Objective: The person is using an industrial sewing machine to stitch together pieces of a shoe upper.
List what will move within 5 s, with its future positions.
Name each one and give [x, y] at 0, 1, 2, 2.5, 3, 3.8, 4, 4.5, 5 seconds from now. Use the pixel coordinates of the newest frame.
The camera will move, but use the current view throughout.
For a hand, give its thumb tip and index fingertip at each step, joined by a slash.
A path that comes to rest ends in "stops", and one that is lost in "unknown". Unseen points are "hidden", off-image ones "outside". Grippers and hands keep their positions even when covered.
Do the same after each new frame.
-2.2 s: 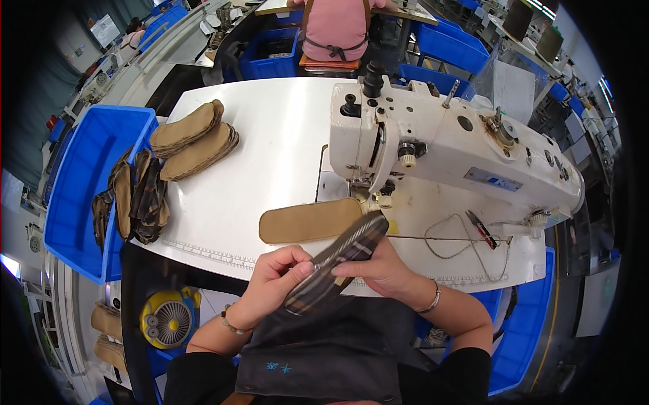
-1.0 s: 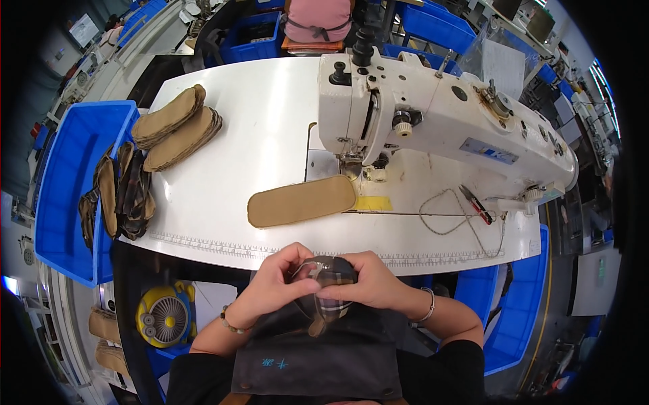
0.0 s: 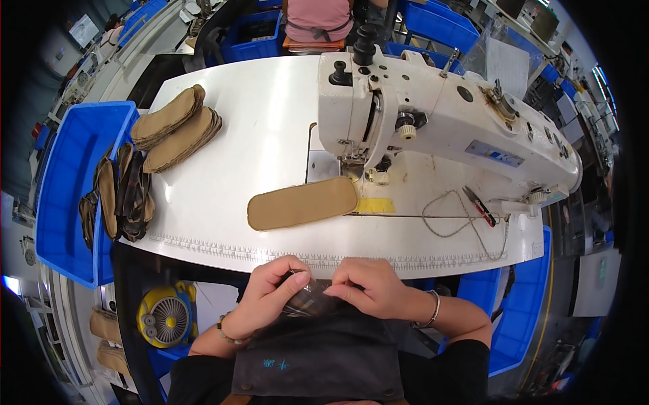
dark plaid shoe upper: [309, 300] [285, 203] [286, 201] [293, 212] [296, 213] [295, 213] [296, 213] [294, 191] [296, 191]
left hand: [305, 275]/[308, 279] [329, 178]/[331, 173] [334, 174]/[336, 165] [327, 182]/[328, 178] [327, 178]/[329, 172] [328, 176]/[330, 165] [326, 179]/[329, 168] [332, 161]/[345, 145] [332, 159]/[343, 144]
right hand: [331, 290]/[338, 284] [332, 233]/[324, 215] [344, 200]/[339, 192] [347, 213]/[340, 201] [345, 214]/[341, 204] [354, 220]/[343, 199] [353, 220]/[343, 198] [367, 208]/[346, 190] [373, 205]/[350, 185]

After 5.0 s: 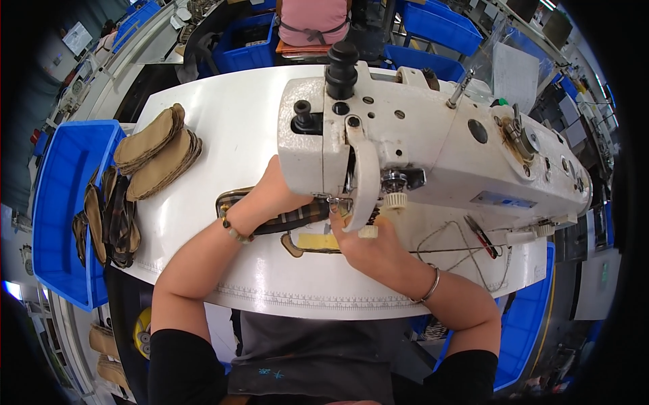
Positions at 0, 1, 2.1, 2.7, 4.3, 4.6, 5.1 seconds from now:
dark plaid shoe upper: [282, 220] [243, 202] [239, 202] [241, 201] [299, 253] [291, 253] [295, 265]
left hand: [321, 186]/[333, 170] [320, 210]/[326, 200] [317, 214]/[322, 201] [318, 204]/[320, 195] [320, 203]/[320, 185] [317, 202]/[318, 185] [306, 227]/[324, 212]
right hand: [366, 232]/[341, 211] [336, 214]/[341, 214] [337, 226]/[335, 220] [348, 231]/[334, 215] [343, 250]/[336, 236] [328, 272]/[327, 255] [328, 268]/[327, 257]

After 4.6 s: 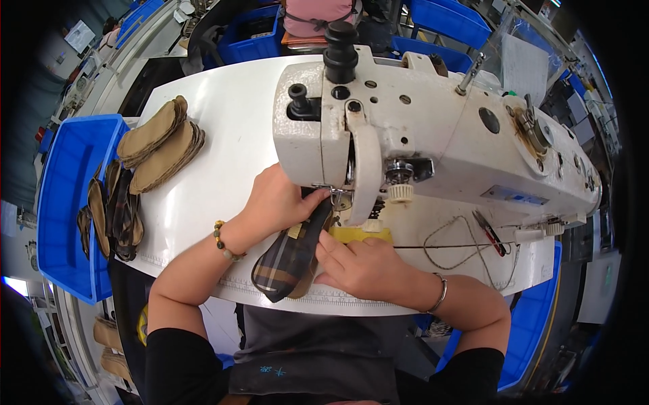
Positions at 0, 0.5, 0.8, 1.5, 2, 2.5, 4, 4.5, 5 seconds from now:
dark plaid shoe upper: [294, 246] [298, 258] [306, 259] [313, 263] [318, 247] [307, 209] [315, 197] [324, 200] [298, 171]
left hand: [322, 194]/[322, 176] [310, 220]/[329, 204] [313, 220]/[329, 207] [304, 252]/[328, 233] [311, 242]/[328, 221] [295, 268]/[326, 233] [310, 240]/[330, 220] [308, 218]/[322, 202] [316, 215]/[319, 204]
right hand: [332, 266]/[331, 249] [332, 262]/[331, 250] [336, 258]/[337, 247] [333, 284]/[337, 275] [333, 268]/[336, 252] [337, 274]/[340, 264] [337, 256]/[334, 241] [345, 232]/[340, 221] [344, 215]/[345, 220]

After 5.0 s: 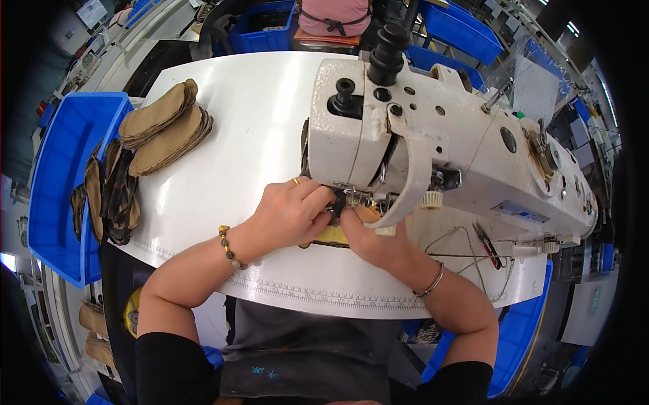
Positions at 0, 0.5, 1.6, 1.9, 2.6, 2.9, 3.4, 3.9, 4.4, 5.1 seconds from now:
dark plaid shoe upper: [307, 167] [329, 195] [301, 164] [300, 163] [332, 204] [332, 204] [331, 199] [324, 203] [321, 194] [324, 198]
left hand: [321, 214]/[326, 203] [315, 204]/[318, 194] [328, 221]/[321, 208] [334, 221]/[339, 202] [324, 221]/[333, 208] [322, 223]/[331, 211] [324, 219]/[332, 210] [325, 205]/[333, 194] stops
right hand: [350, 216]/[350, 221] [350, 212]/[353, 215] [352, 215]/[355, 222] [350, 215]/[353, 221] [352, 241]/[343, 222] [344, 245]/[339, 227] [340, 247]/[334, 222] [345, 232]/[337, 207] [346, 234]/[336, 214] [353, 233]/[346, 208]

